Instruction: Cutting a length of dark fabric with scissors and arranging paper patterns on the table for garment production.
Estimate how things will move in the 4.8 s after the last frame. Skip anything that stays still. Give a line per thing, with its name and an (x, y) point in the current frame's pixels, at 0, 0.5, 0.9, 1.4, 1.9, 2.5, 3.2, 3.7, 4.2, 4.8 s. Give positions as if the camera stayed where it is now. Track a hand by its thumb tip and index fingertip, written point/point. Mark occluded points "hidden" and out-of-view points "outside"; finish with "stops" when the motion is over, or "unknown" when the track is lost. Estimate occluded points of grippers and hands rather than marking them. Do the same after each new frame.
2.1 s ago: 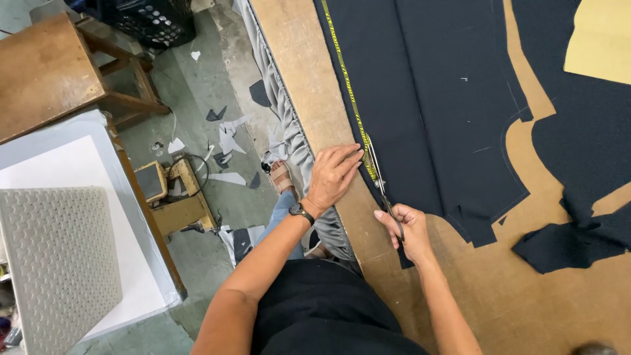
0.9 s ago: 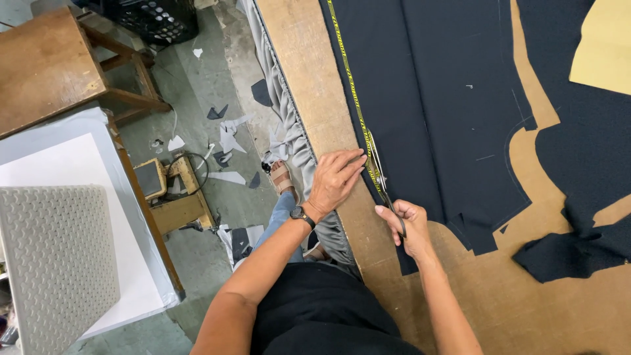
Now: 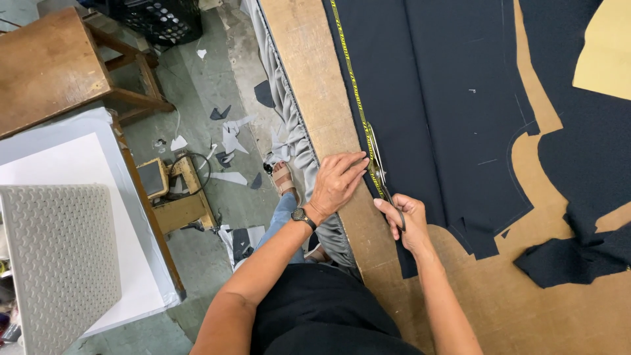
left hand: (364, 170)/(368, 162) (363, 168)/(368, 162) (368, 164)/(363, 174) (287, 131)/(275, 149) (321, 140)/(308, 149) (341, 144)/(340, 149) (361, 167)/(365, 147) (366, 172)/(372, 149) stops

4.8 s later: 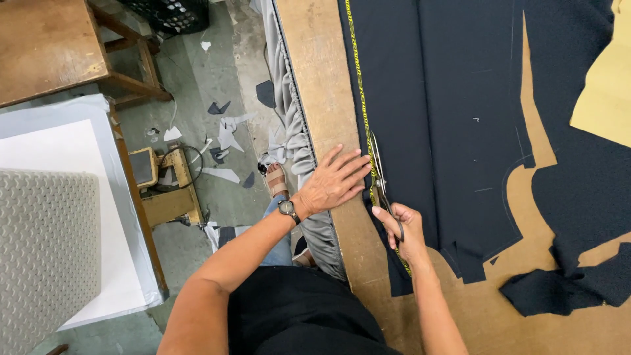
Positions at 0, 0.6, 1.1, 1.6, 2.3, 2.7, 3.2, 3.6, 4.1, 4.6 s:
metal tailor's scissors: (381, 186) (379, 179) (379, 169) (378, 168) (377, 159) (376, 150) (376, 146) (376, 138) (374, 140) (372, 131)
left hand: (365, 187)/(373, 165) (365, 185)/(373, 164) (364, 184)/(373, 164) (364, 183)/(372, 163) (364, 182)/(371, 162) (364, 180)/(370, 160) (363, 178)/(370, 159) (363, 177)/(370, 160) (359, 116)/(361, 95) (361, 102)/(356, 66)
right hand: (374, 210)/(388, 226) (371, 202)/(386, 219) (372, 191)/(386, 210) (372, 191)/(386, 209) (368, 182)/(383, 198) (368, 172)/(381, 190) (368, 169)/(384, 186) (369, 161)/(383, 177) (366, 164)/(381, 179) (364, 155)/(379, 170)

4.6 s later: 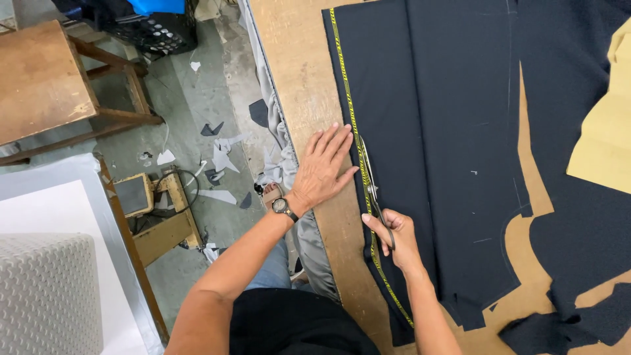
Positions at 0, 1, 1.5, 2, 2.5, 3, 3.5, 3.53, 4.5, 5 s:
metal tailor's scissors: (372, 192) (370, 180) (369, 178) (367, 167) (367, 164) (365, 153) (363, 142) (363, 142) (361, 130) (360, 118)
right hand: (364, 218)/(379, 234) (361, 204)/(376, 219) (358, 205)/(374, 220) (358, 191)/(372, 208) (358, 188)/(373, 205) (354, 178)/(370, 195) (354, 166)/(370, 184) (354, 166)/(370, 184) (353, 154)/(370, 171) (352, 140)/(367, 159)

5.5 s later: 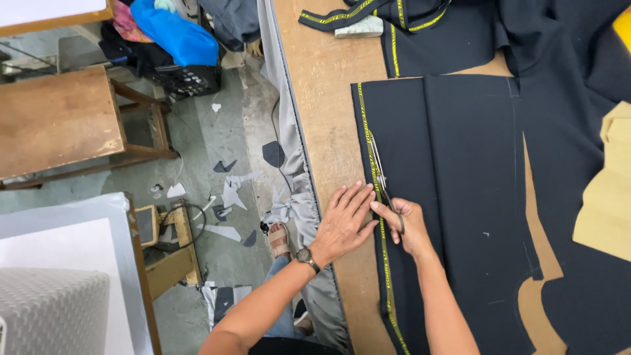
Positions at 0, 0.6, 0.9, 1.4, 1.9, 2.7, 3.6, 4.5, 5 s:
metal tailor's scissors: (382, 184) (381, 187) (383, 184) (379, 174) (378, 170) (373, 159) (371, 144) (370, 129) (368, 128)
left hand: (378, 222)/(375, 193) (362, 147)/(364, 117) (365, 144)/(363, 109) (365, 142)/(362, 108) stops
right hand: (375, 205)/(389, 221) (373, 210)/(389, 225) (374, 205)/(389, 222) (371, 195)/(385, 212) (371, 189)/(385, 208) (364, 181)/(379, 197) (363, 163)/(376, 182) (361, 146)/(376, 165) (357, 148)/(373, 164)

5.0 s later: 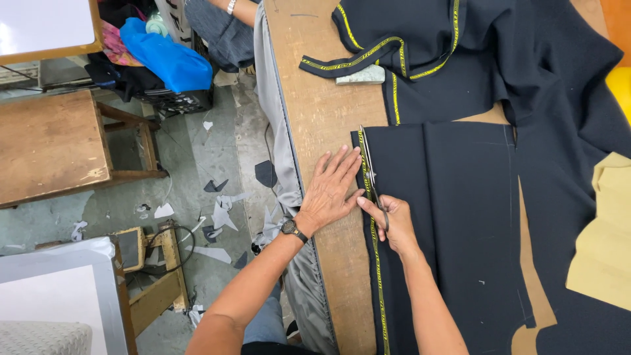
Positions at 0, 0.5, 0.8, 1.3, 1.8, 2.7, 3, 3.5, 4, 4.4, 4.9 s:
metal tailor's scissors: (371, 179) (413, 264) outside outside outside stops
dark selvage strip with yellow lettering: (379, 276) (380, 275) (380, 312) (378, 337) outside outside outside stops
dark fabric garment panel with chalk marks: (475, 263) (475, 263) (475, 263) (475, 263) (475, 263) (475, 263) (475, 263) (464, 256) (473, 258) (456, 275) (455, 277)
left hand: (363, 193)/(362, 158) (359, 188)/(358, 185) (356, 184)/(357, 183) (385, 354)/(376, 330) outside outside (453, 314)/(459, 311) (517, 185)/(524, 189) (531, 189)/(529, 192) (441, 210)/(441, 211) (455, 208)/(457, 211)
right hand: (360, 200)/(375, 217) (390, 292)/(410, 309) outside outside outside outside outside (524, 301)/(540, 301) (526, 314)/(536, 323) (444, 347)/(445, 347) (475, 353)/(472, 354)

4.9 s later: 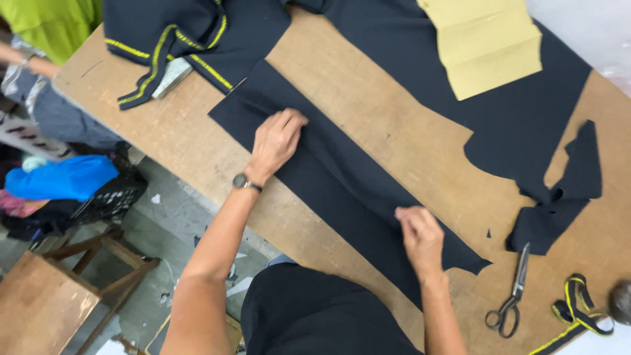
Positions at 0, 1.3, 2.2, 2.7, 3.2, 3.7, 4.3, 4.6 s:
dark fabric garment panel with chalk marks: (355, 170) (373, 152) (345, 193) (346, 175) (358, 152) (362, 154) (347, 164) (351, 161)
left hand: (301, 122)/(304, 124) (375, 78)/(375, 80) (285, 177)/(289, 169) (294, 138)/(293, 138) (344, 141)/(353, 129) (339, 153)/(344, 139) (266, 169)/(266, 170) (275, 146)/(272, 127)
right hand: (400, 212)/(397, 215) (432, 142)/(446, 132) (367, 244)/(363, 235) (410, 223)/(402, 208) (402, 202)/(415, 186) (395, 213)/(404, 208) (387, 271)/(394, 267) (456, 259)/(485, 269)

